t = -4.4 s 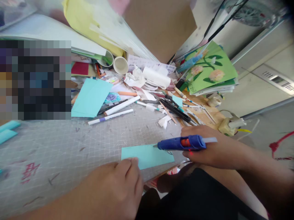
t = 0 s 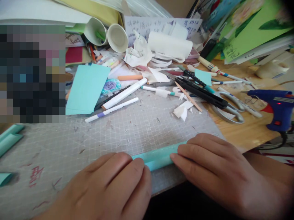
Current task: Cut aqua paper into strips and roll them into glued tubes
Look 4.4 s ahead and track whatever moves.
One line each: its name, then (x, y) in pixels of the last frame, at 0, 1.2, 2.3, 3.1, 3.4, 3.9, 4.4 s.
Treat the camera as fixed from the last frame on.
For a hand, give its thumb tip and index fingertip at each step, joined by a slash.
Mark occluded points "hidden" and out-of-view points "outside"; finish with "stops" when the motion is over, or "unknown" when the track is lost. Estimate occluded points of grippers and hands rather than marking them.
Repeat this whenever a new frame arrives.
left hand: (136, 187)/(149, 175) (139, 178)/(148, 173) (135, 172)/(144, 167) (129, 173)/(148, 164) (129, 171)/(150, 160) (135, 167)/(149, 164) (136, 166)/(149, 146)
right hand: (189, 168)/(176, 164) (181, 158)/(169, 158) (183, 160)/(170, 155) (176, 156)/(167, 151) (176, 155)/(166, 150) (172, 153)/(165, 148) (179, 156)/(170, 153)

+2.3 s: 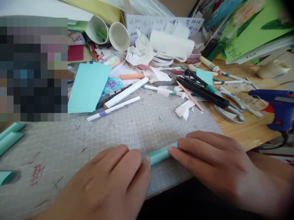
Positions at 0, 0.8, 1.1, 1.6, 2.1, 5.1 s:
aqua paper strip: (159, 155) (159, 154) (159, 153) (160, 153) (159, 156) outside
left hand: (138, 171)/(146, 166) (132, 172)/(150, 162) (131, 170)/(153, 159) (138, 166)/(151, 163) (139, 164)/(151, 145) outside
right hand: (186, 158)/(173, 154) (179, 154)/(170, 149) (178, 153)/(168, 149) (174, 152)/(167, 147) (181, 154)/(173, 152) (179, 186)/(166, 182)

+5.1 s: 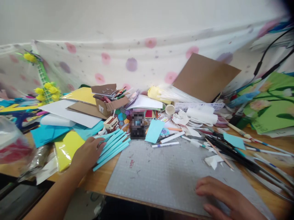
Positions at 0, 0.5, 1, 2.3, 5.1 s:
aqua paper strip: (155, 131) (155, 131) (154, 130) (192, 177) hidden
left hand: (104, 143)/(103, 140) (132, 150)/(134, 147) (134, 159)/(137, 156) (177, 185)/(181, 186) unknown
right hand: (207, 203)/(198, 195) (159, 135)/(156, 129) (159, 135)/(156, 130) (213, 190)/(210, 190) unknown

